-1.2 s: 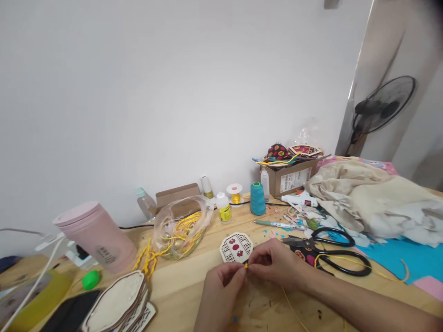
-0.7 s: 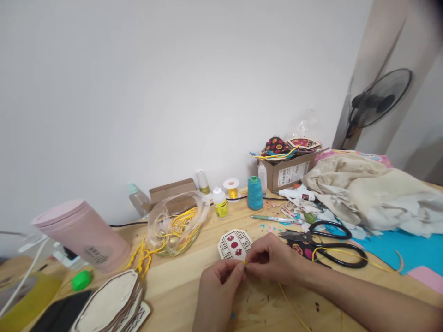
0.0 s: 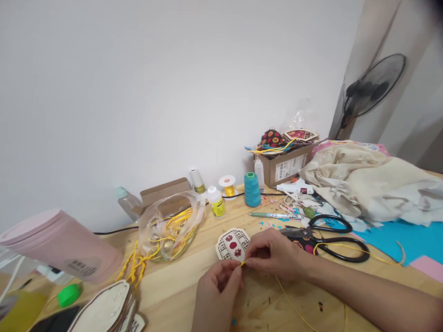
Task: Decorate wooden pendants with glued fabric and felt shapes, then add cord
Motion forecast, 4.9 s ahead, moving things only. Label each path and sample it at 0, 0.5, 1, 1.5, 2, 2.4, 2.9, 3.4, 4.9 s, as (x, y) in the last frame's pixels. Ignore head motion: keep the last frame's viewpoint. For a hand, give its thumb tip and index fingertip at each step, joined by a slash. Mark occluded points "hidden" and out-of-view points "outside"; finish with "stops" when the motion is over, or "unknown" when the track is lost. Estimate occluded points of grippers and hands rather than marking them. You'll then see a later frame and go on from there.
thin yellow cord: (285, 294) (288, 300) (290, 302) (292, 303) (310, 318) (303, 307) (304, 314) (299, 309) (279, 303)
left hand: (243, 267)/(243, 267) (247, 269)/(250, 271) (249, 268)/(251, 270) (249, 268)/(250, 277) (241, 267)/(242, 288) (238, 263)/(240, 281) (247, 270)/(247, 287) (245, 272)/(240, 273) (248, 273)/(236, 255)
right hand: (249, 263)/(246, 266) (247, 262)/(245, 265) (247, 261)/(247, 265) (242, 256)/(244, 269) (246, 271)/(234, 277) (248, 262)/(244, 266) (246, 275)/(243, 274) (243, 273)/(245, 273) (244, 267)/(243, 274)

